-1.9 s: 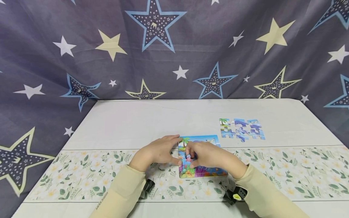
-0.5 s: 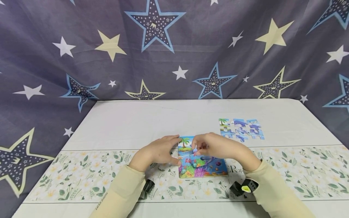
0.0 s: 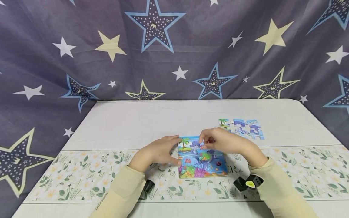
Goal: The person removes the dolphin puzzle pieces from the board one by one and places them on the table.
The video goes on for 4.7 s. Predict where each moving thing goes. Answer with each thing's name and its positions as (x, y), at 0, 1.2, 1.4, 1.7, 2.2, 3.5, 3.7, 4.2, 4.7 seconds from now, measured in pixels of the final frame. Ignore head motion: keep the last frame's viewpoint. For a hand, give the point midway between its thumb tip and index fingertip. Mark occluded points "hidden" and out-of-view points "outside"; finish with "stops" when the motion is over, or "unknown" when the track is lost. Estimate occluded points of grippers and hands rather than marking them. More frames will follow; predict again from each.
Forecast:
puzzle piece with green coral: (205, 154) (222, 142) (224, 141) (227, 142) stops
right hand: (198, 146) (217, 135) (220, 134) (221, 135) (223, 137) (221, 137) (219, 136) (211, 141) (201, 153)

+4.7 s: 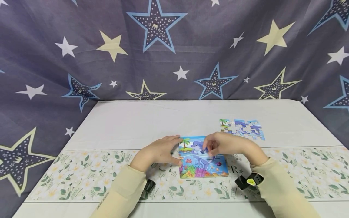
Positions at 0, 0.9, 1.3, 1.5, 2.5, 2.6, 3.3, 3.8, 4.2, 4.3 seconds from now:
puzzle piece with pink coral: (203, 170) (203, 169) (202, 169) (202, 167) (202, 166) (202, 166) (203, 163) (211, 156) (216, 151) (217, 151)
right hand: (202, 153) (197, 165) (197, 166) (197, 166) (196, 162) (196, 162) (197, 158) (205, 151) (211, 146) (212, 146)

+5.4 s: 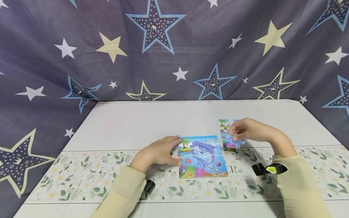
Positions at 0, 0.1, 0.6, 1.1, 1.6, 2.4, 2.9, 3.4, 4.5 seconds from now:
puzzle piece with pink coral: (234, 142) (236, 141) (242, 142) (244, 144) (245, 145) (245, 146) (244, 145) (242, 142) (242, 142)
right hand: (227, 137) (229, 137) (235, 138) (237, 141) (237, 142) (237, 142) (236, 142) (227, 140) (208, 159)

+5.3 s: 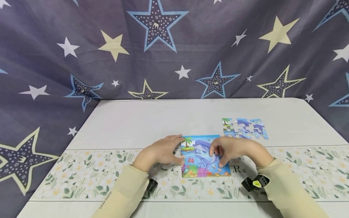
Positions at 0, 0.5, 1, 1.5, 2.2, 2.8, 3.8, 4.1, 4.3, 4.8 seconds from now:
blue puzzle piece with fish: (221, 168) (221, 167) (219, 166) (219, 165) (231, 155) (248, 146) (263, 144) (266, 145) stops
right hand: (211, 161) (212, 164) (211, 164) (213, 159) (226, 147) (241, 140) (256, 137) (258, 138) (258, 140) (258, 141)

